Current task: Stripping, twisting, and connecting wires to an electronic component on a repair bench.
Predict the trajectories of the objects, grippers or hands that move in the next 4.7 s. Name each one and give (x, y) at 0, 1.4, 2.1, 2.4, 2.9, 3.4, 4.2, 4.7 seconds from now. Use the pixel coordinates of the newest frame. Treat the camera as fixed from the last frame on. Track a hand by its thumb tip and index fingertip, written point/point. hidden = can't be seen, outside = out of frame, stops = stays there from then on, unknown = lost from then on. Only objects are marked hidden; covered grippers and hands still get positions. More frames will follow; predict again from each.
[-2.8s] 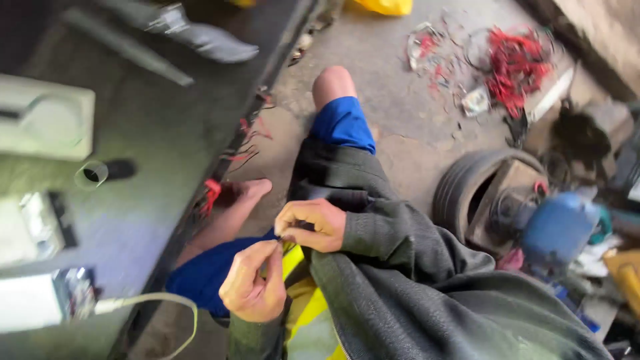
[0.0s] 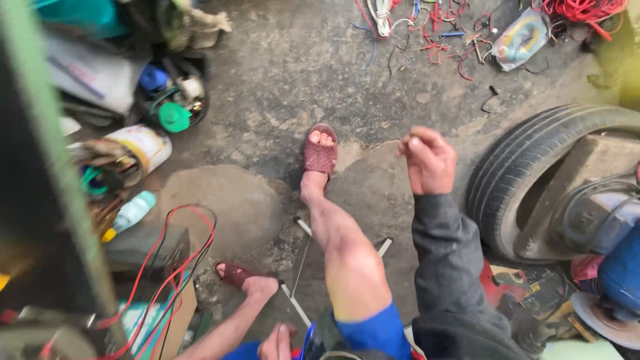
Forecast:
left hand: (284, 328)/(298, 330) outside outside outside outside outside outside outside
right hand: (411, 141)/(410, 133) outside outside outside outside outside outside outside

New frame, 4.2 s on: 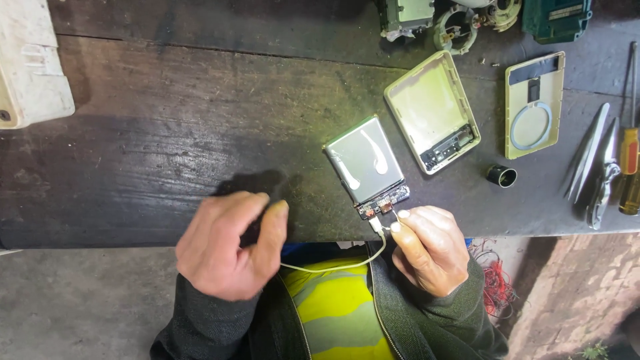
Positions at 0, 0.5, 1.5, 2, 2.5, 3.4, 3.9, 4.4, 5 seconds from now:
short thin jumper wire: (393, 222) (398, 237) (408, 256) (397, 222) (398, 221) (406, 218) (411, 215) stops
left hand: (290, 210)/(266, 232) (393, 265)/(396, 247) (400, 263)/(403, 265) (391, 225)/(395, 223) (390, 221)/(396, 224) (402, 221)/(404, 221) (403, 219)/(413, 222) (399, 218)/(415, 221) (397, 224)/(409, 225)
right hand: (393, 246)/(394, 226) (405, 260)/(402, 237) (411, 265)/(424, 260) (472, 222)/(488, 220) (478, 230)/(496, 225) (485, 234)/(500, 230) (485, 239)/(502, 232) (474, 242)/(491, 235) (433, 239)/(451, 228)

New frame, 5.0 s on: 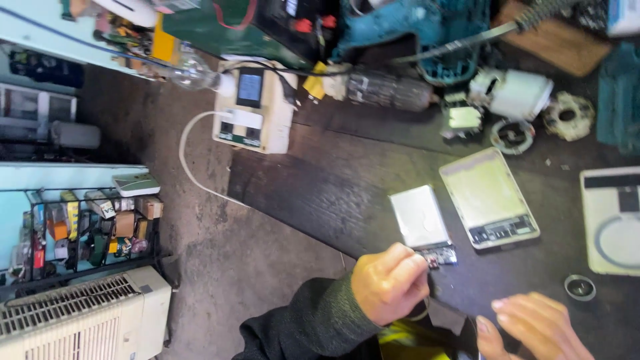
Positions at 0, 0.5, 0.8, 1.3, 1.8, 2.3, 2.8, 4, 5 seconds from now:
short thin jumper wire: (426, 260) (407, 256) (406, 273) (408, 290) (418, 291) (415, 279) (419, 275) (419, 276) (422, 281)
left hand: (414, 265)/(420, 268) (404, 267)/(405, 261) (396, 276)/(397, 269) (405, 298)/(402, 287) (414, 295)/(413, 290) (417, 284)/(421, 282) (416, 278)/(416, 273) (415, 276)/(418, 269) (418, 284)/(422, 281)
right hand: (478, 319)/(496, 315) (487, 309)/(504, 313) (470, 314)/(484, 309) (414, 314)/(416, 295) (428, 287)/(416, 308) (426, 269)/(418, 285) (422, 271)/(414, 279) (417, 273)/(417, 277) (426, 279)/(425, 283)

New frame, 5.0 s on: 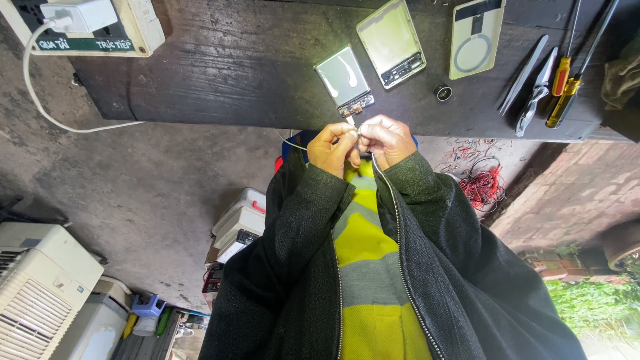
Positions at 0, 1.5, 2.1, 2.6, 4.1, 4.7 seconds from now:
left hand: (355, 133)/(356, 129) (344, 124)/(343, 124) (347, 123)/(346, 123) stops
right hand: (361, 129)/(360, 131) (354, 117)/(353, 122) stops

